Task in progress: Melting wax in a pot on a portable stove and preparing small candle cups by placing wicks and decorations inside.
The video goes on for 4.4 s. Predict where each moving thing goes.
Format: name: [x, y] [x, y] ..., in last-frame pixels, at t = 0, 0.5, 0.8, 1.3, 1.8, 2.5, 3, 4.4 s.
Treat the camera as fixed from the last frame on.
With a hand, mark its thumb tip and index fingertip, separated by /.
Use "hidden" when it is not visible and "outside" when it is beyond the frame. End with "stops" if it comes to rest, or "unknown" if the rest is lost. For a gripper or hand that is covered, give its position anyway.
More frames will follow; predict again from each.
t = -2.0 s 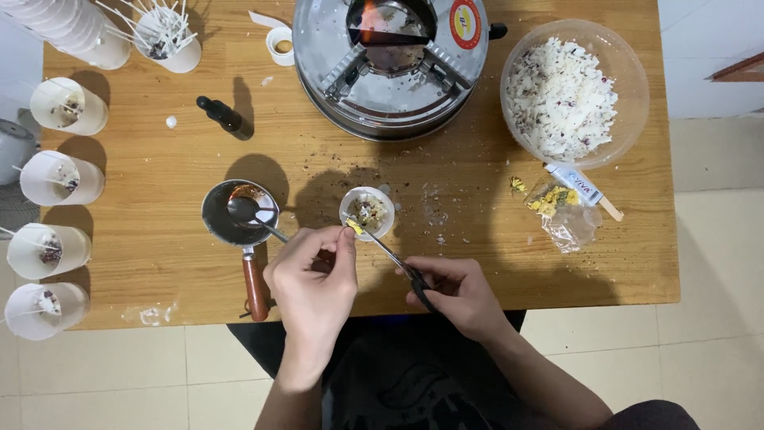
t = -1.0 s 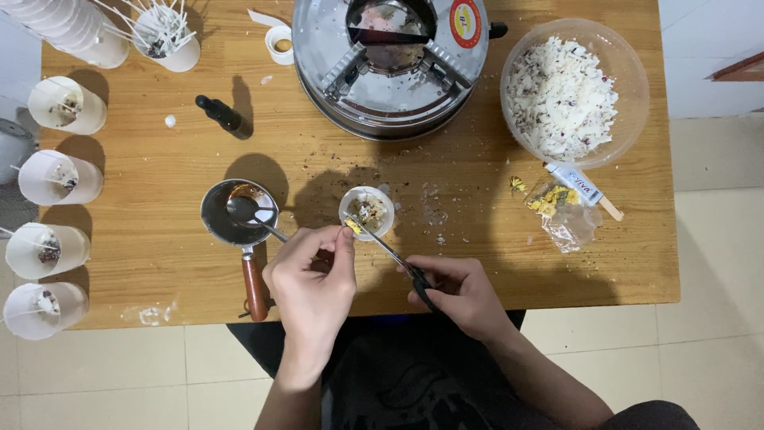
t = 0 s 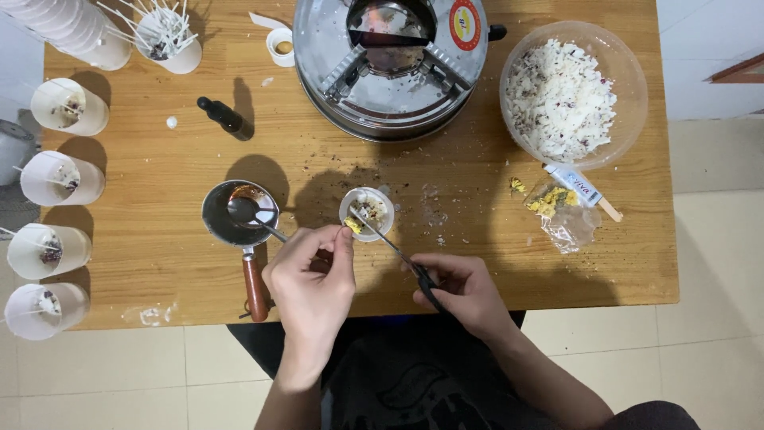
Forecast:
black-handled scissors: [406, 259] [403, 262] [406, 260] [403, 261] [404, 261] [406, 261] [406, 261] [509, 223]
left hand: [339, 230]/[348, 234] [340, 229]/[348, 231] [338, 228]/[346, 230] [341, 228]/[349, 232] [342, 229]/[352, 233] [343, 230]/[353, 234] [343, 230]/[353, 234] [447, 255]/[467, 233]
right hand: [413, 296]/[410, 260] [407, 298]/[404, 262] [409, 297]/[406, 260] [406, 298]/[404, 263] [407, 299]/[404, 261] [409, 297]/[408, 259] [410, 297]/[409, 262] [516, 249]/[527, 233]

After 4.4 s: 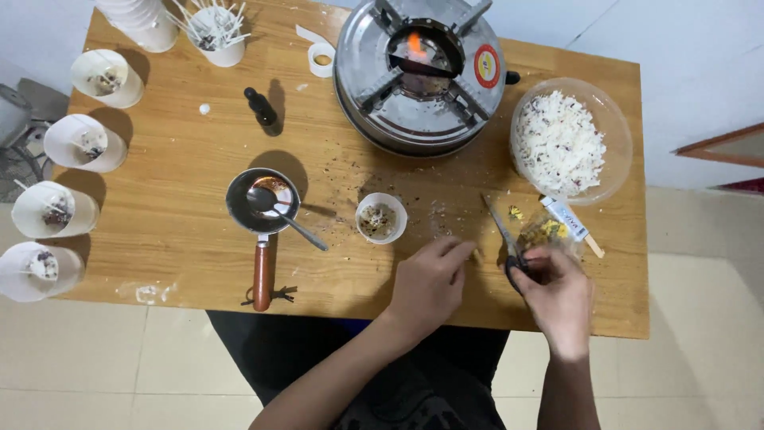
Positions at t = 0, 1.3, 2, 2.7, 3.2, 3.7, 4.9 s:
black-handled scissors: [510, 245] [513, 223] stops
paper candle cup with wick: [381, 219] [416, 237] [412, 231] [403, 232] [410, 236] [407, 232] [408, 240]
left hand: [452, 268]/[473, 249] [408, 262]/[384, 217] [421, 259]/[398, 210] [423, 248]/[392, 207] [409, 250]/[401, 211] [416, 247]/[396, 198] [425, 260]/[390, 212]
right hand: [512, 271]/[524, 257] [411, 265]/[442, 188] [418, 262]/[419, 172] [425, 256]/[436, 178] [425, 248]/[428, 177] [428, 247]/[440, 178] [429, 218]/[439, 166]

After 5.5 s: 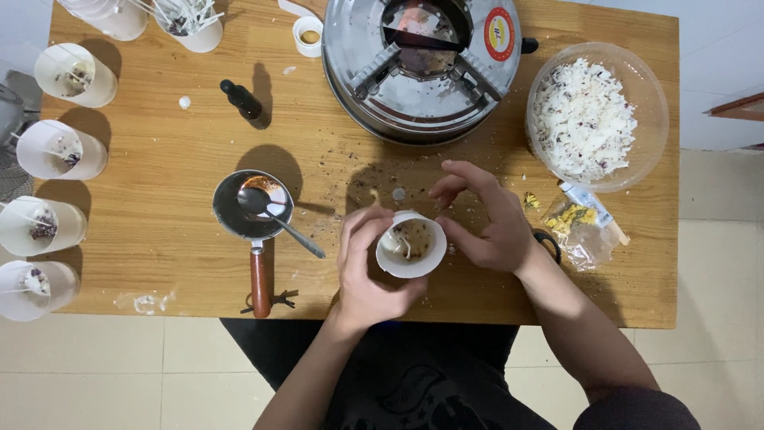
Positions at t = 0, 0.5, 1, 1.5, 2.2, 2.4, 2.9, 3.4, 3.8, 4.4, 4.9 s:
paper candle cup with wick: [411, 245] [414, 251] [405, 251] [417, 253] [403, 243] [401, 242] [410, 246] [419, 274] [197, 228] [118, 240] [126, 277]
left hand: [422, 262]/[390, 221] [430, 269]/[398, 228] [415, 272]/[388, 228] [422, 270]/[401, 233] [424, 263]/[391, 210] [428, 260]/[384, 205] [441, 259]/[394, 219] [441, 280]/[409, 246] [250, 216]/[158, 203] [163, 244]/[69, 231] [165, 265]/[25, 319]
right hand: [435, 218]/[443, 162] [434, 217]/[443, 161] [432, 219]/[444, 162] [434, 217]/[443, 162] [431, 235]/[423, 220] [429, 235]/[423, 219] [437, 216]/[426, 210] [441, 206]/[435, 199] [444, 212]/[435, 204] [440, 210]/[431, 202] [437, 209]/[431, 196]

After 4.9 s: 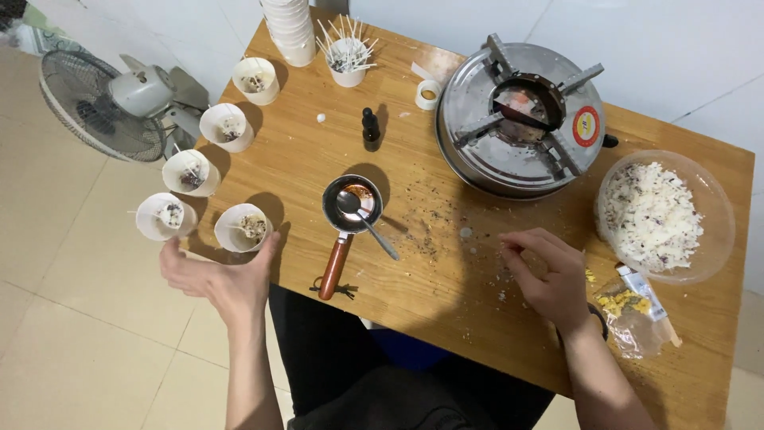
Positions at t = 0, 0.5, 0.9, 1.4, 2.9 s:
paper candle cup with wick: [242, 228] [227, 228] stops
paper candle cup with wick: [226, 127] [226, 127] [226, 127] [228, 121] [214, 137]
paper candle cup with wick: [255, 80] [255, 80] [255, 80] [255, 80] [230, 100]
left hand: [268, 230]/[173, 233] [254, 231]/[169, 237] [250, 227]/[142, 239] [251, 143]/[237, 98] [252, 104]/[215, 49]

